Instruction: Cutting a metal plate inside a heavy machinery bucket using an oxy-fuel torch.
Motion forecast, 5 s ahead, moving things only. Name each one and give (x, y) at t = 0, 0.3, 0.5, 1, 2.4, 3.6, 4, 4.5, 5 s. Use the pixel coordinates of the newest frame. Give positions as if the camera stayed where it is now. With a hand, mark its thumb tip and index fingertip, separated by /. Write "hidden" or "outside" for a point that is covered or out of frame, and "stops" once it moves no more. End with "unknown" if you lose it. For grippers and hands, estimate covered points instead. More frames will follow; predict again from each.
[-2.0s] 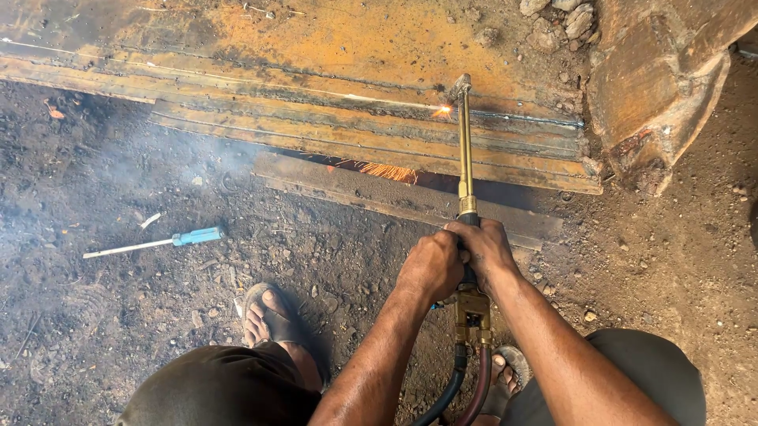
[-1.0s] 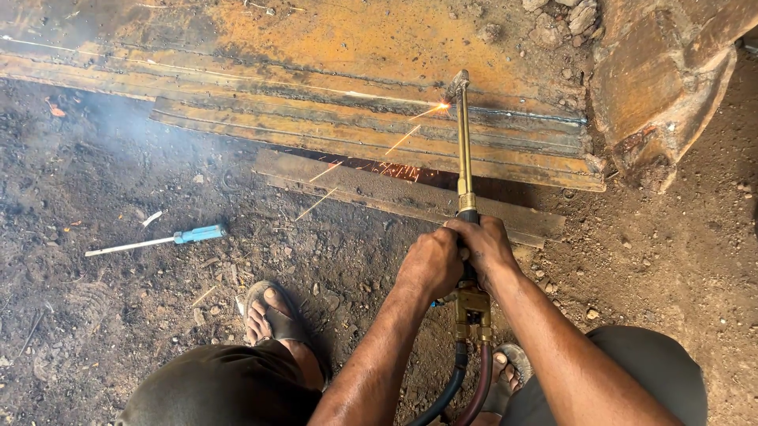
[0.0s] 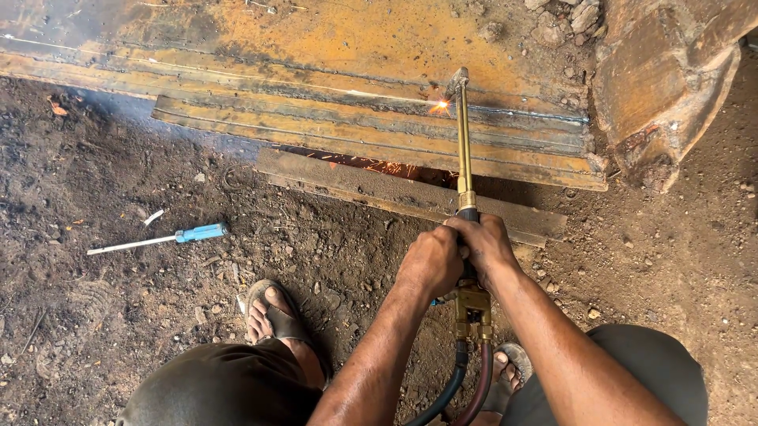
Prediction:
left hand: (453, 253)/(449, 250) (452, 252)/(447, 250) (451, 250)/(447, 249) (453, 250)/(447, 252) (447, 253)/(445, 253) (440, 255)/(441, 253) stops

